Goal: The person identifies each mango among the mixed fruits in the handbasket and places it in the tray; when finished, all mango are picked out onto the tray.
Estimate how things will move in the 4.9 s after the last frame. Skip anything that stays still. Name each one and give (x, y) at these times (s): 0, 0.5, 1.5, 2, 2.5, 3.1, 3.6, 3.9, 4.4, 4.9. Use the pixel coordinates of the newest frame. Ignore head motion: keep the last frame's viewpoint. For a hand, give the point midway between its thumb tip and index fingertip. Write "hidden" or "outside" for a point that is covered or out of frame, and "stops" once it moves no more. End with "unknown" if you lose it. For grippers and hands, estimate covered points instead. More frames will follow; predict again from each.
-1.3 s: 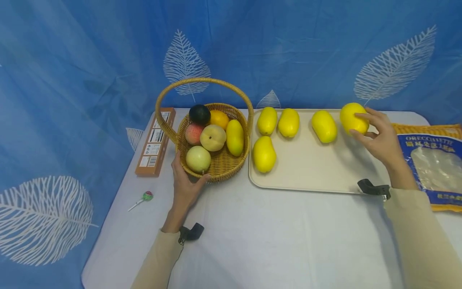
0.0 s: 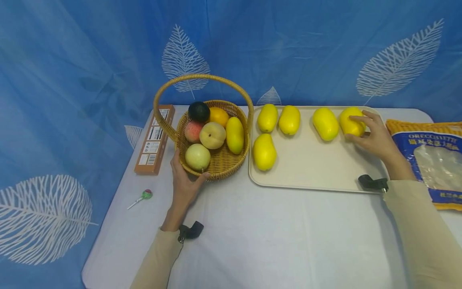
right hand: (352, 127) (352, 121) (284, 143) (243, 154) (222, 150) (213, 139) (210, 135) stops

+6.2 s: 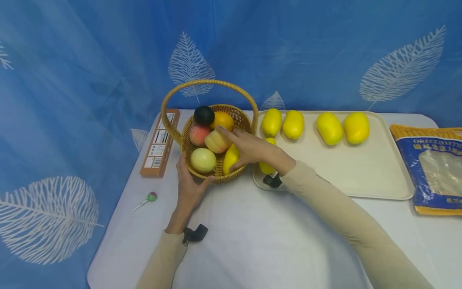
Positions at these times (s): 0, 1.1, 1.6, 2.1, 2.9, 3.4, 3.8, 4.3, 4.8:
yellow mango: (233, 157) (229, 157) (236, 158) (242, 158) (252, 158) (278, 154) (295, 155) stops
right hand: (224, 150) (227, 151) (231, 159) (236, 165) (246, 165) (273, 159) (290, 158) stops

